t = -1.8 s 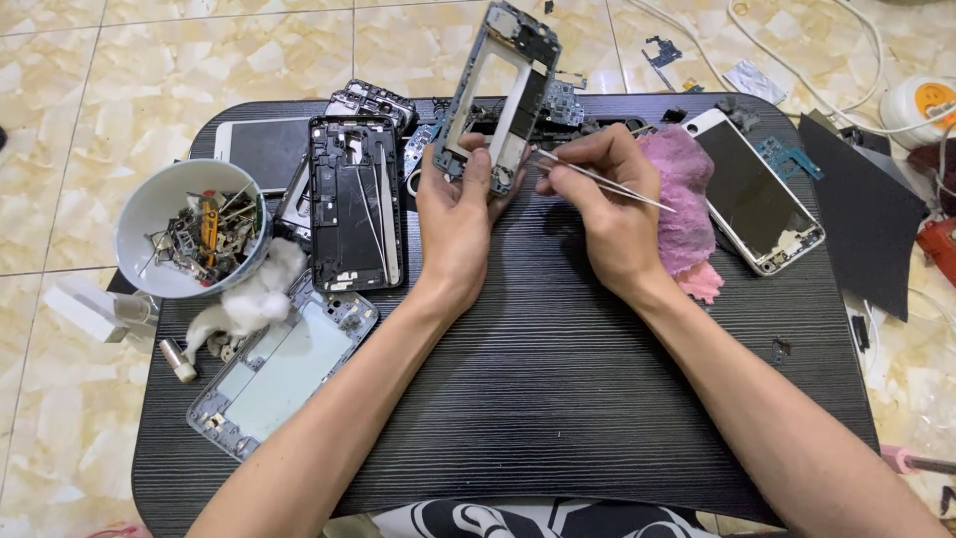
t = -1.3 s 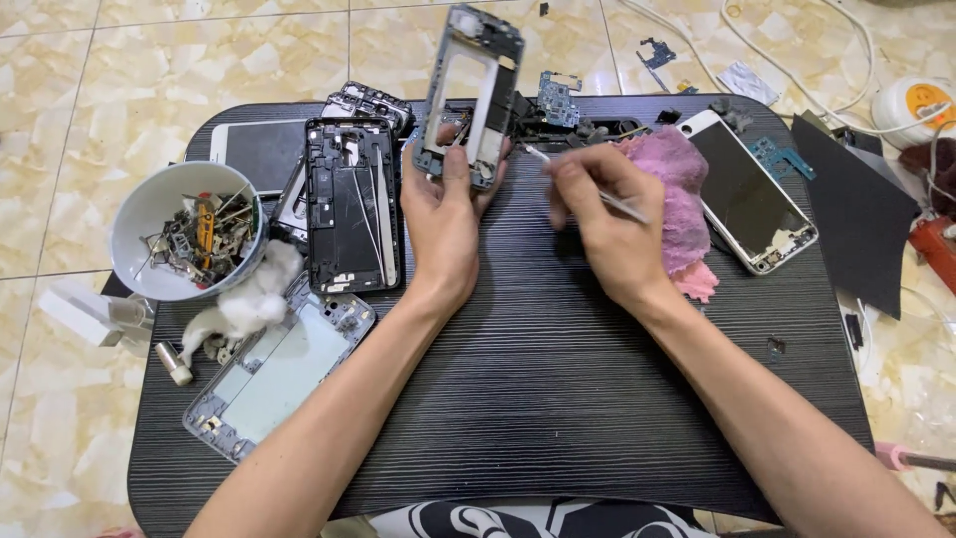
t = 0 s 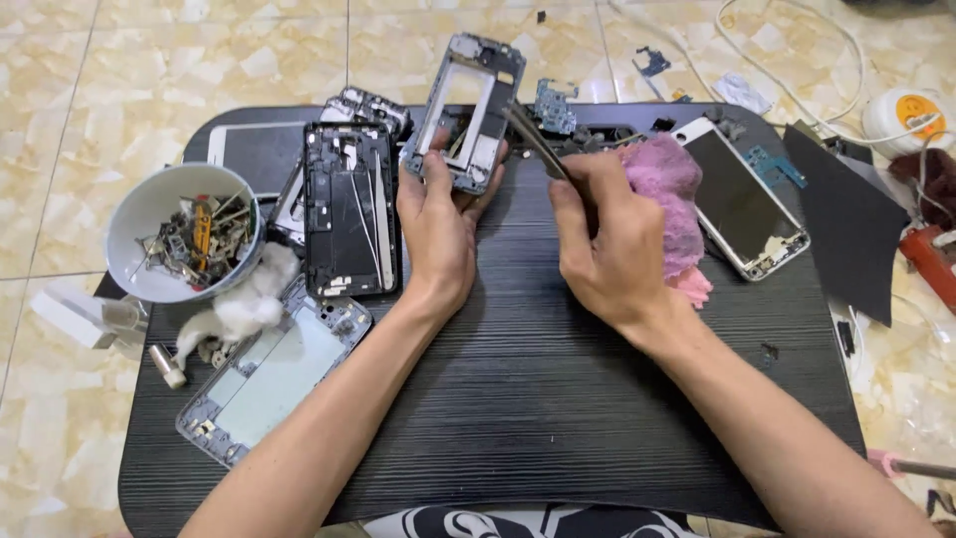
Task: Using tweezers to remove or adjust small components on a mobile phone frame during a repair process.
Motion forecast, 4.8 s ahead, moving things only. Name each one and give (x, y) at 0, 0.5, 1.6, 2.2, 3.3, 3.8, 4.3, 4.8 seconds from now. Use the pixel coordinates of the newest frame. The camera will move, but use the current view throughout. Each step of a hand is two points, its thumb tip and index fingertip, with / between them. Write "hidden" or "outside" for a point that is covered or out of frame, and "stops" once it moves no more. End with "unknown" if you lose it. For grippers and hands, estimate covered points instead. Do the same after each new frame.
gray phone midframe: (465, 112) (469, 101) (482, 114) (510, 190) (545, 194) (500, 173) (465, 134) (449, 129)
metal tweezers: (544, 149) (527, 159) (531, 159) (522, 191) (428, 237) (517, 195) (547, 198) (542, 206)
small dirty gray cotton wad: hidden hidden hidden hidden (362, 254) (454, 192) (487, 187) hidden
left hand: (425, 154)/(444, 131) (435, 152)/(445, 122) (461, 161)/(449, 128) (490, 196)/(494, 168) (511, 246)/(484, 207) (491, 228)/(467, 187) (448, 164)/(451, 146) (482, 186)/(438, 147)
right hand: (568, 182)/(557, 173) (542, 189)/(533, 185) (548, 182)/(527, 160) (542, 203)/(525, 189) (441, 235)/(430, 229) (535, 199)/(529, 195) (551, 195)/(548, 195) (547, 206)/(544, 207)

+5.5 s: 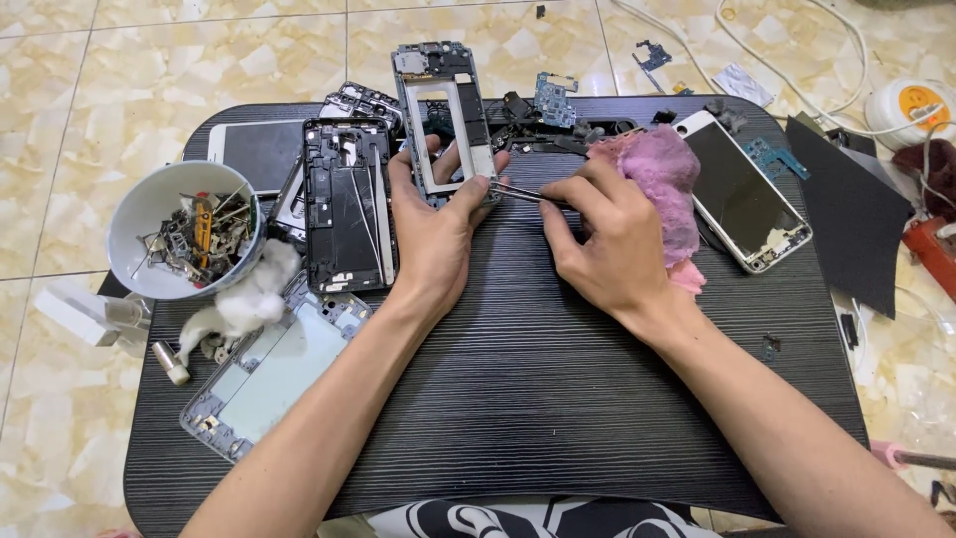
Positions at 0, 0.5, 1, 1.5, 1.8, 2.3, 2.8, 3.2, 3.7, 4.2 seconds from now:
gray phone midframe: (445, 123) (450, 129) (453, 120) (443, 124) (445, 117) (463, 129) (463, 129) (460, 130) (462, 127) (468, 130)
small dirty gray cotton wad: hidden (487, 192) (487, 189) (487, 186) (487, 184) (493, 176) hidden hidden hidden (496, 162)
left hand: (485, 185)/(435, 142) (452, 166)/(433, 136) (491, 177)/(443, 135) (482, 174)/(437, 140) (449, 158)/(441, 134) (458, 167)/(451, 141) (488, 178)/(448, 137) stops

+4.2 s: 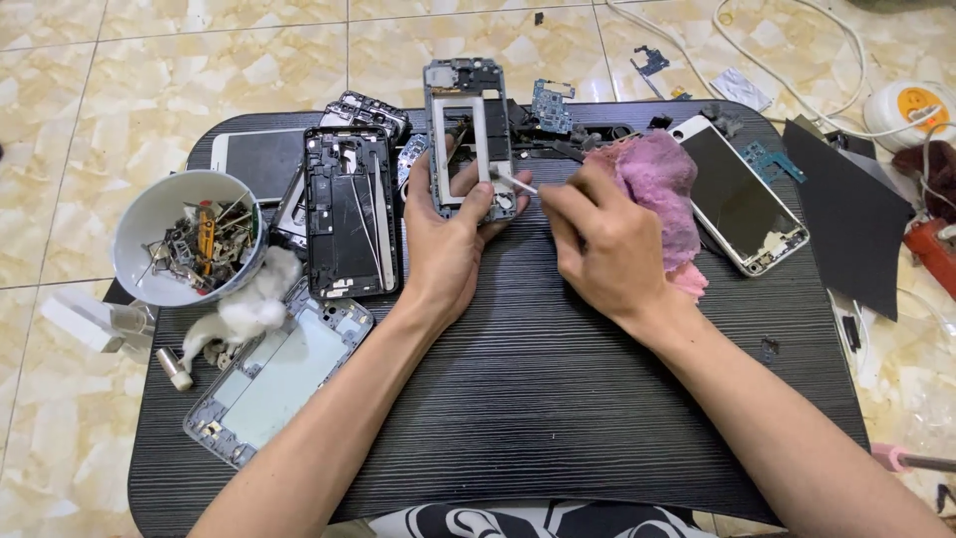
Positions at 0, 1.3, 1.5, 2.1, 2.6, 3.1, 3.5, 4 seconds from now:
metal tweezers: (544, 196) (547, 198) (547, 198) (550, 196) (549, 204) (544, 221) stops
small dirty gray cotton wad: (496, 170) (498, 171) (499, 171) (500, 169) (500, 175) (493, 196) (497, 199) (494, 204)
left hand: (490, 188)/(448, 138) (488, 180)/(451, 145) (489, 182)/(452, 145) (459, 173)/(459, 137) (447, 172)/(458, 139) (441, 170)/(453, 138) stops
right hand: (551, 202)/(538, 200) (549, 199)/(542, 194) (549, 199)/(541, 195) (552, 198)/(542, 199) (544, 200)/(545, 213) (538, 221)/(543, 238) (538, 222)/(551, 240) (538, 220)/(555, 244)

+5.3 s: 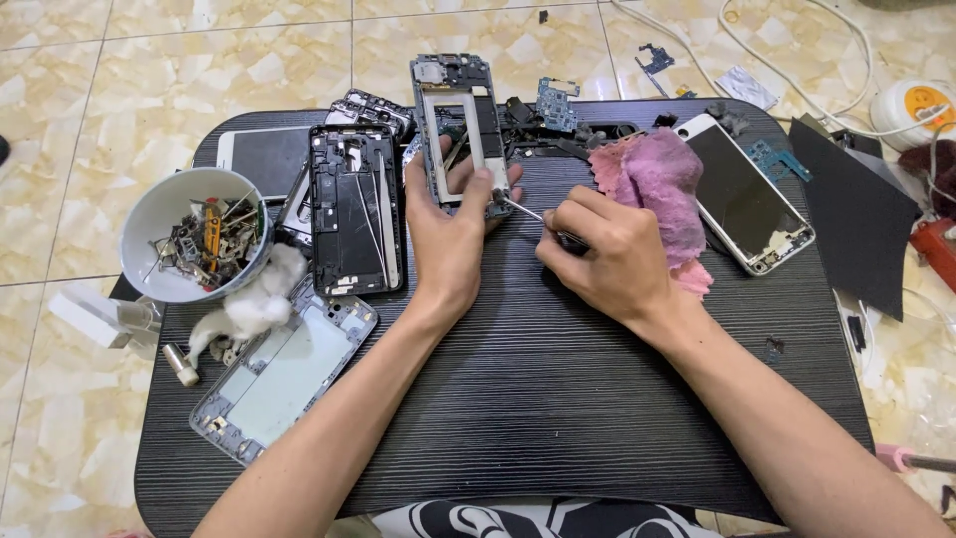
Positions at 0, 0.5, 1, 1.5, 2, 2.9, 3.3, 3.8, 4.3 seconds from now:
left hand: (485, 176)/(447, 139) (497, 191)/(443, 142) (449, 169)/(449, 139) (442, 173)/(452, 145) (446, 175)/(457, 146) (456, 175)/(460, 144) (497, 183)/(458, 145) (492, 180)/(456, 144) (464, 172)/(454, 144)

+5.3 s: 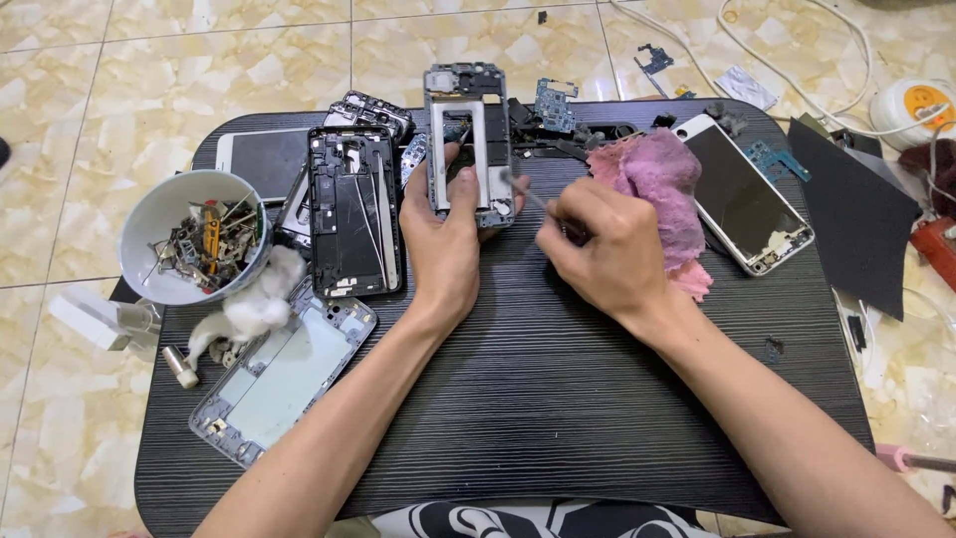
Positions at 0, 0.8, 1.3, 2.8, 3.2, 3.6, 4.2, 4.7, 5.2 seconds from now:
gray phone midframe: (469, 143) (468, 142) (469, 142) (486, 133) (465, 150) (462, 150) (453, 150) stops
metal tweezers: (550, 209) (551, 204) (548, 220) (405, 197) (502, 148) (550, 152) (578, 190) (582, 195) (574, 208)
small dirty gray cotton wad: (506, 176) (506, 171) (501, 196) (357, 222) (361, 237) stops
left hand: (470, 176)/(452, 150) (467, 176)/(452, 150) (465, 176)/(455, 147) (479, 187)/(449, 154) (477, 186)/(448, 151) (487, 194)/(437, 145) (485, 192)/(445, 143) (481, 185)/(444, 146) (477, 183)/(448, 157)
right hand: (552, 210)/(559, 227) (553, 204)/(561, 222) (539, 218)/(557, 237) (418, 194)/(416, 196) (532, 173)/(514, 130) (607, 159)/(561, 136) (533, 195)/(549, 179) (528, 196)/(552, 195) (518, 204)/(543, 204)

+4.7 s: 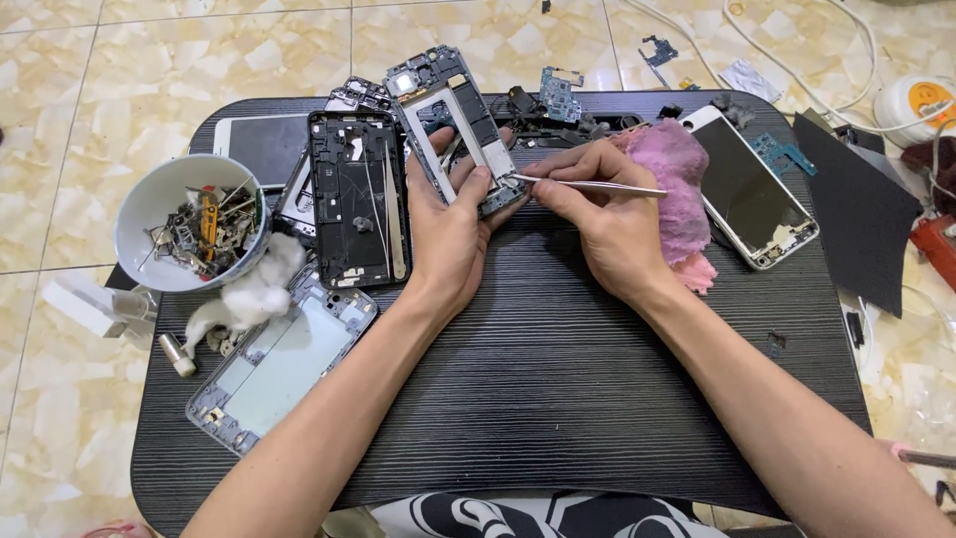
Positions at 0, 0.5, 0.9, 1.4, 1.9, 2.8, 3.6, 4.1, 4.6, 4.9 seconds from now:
metal tweezers: (589, 184) (580, 197) (581, 193) (576, 205) (583, 195) stops
left hand: (485, 172)/(449, 132) (482, 170)/(453, 143) (484, 167)/(454, 153) (482, 172)/(454, 139) stops
right hand: (534, 183)/(558, 183) (524, 192)/(549, 192) (527, 189)/(549, 189) (519, 198)/(542, 197) (525, 193)/(547, 193) stops

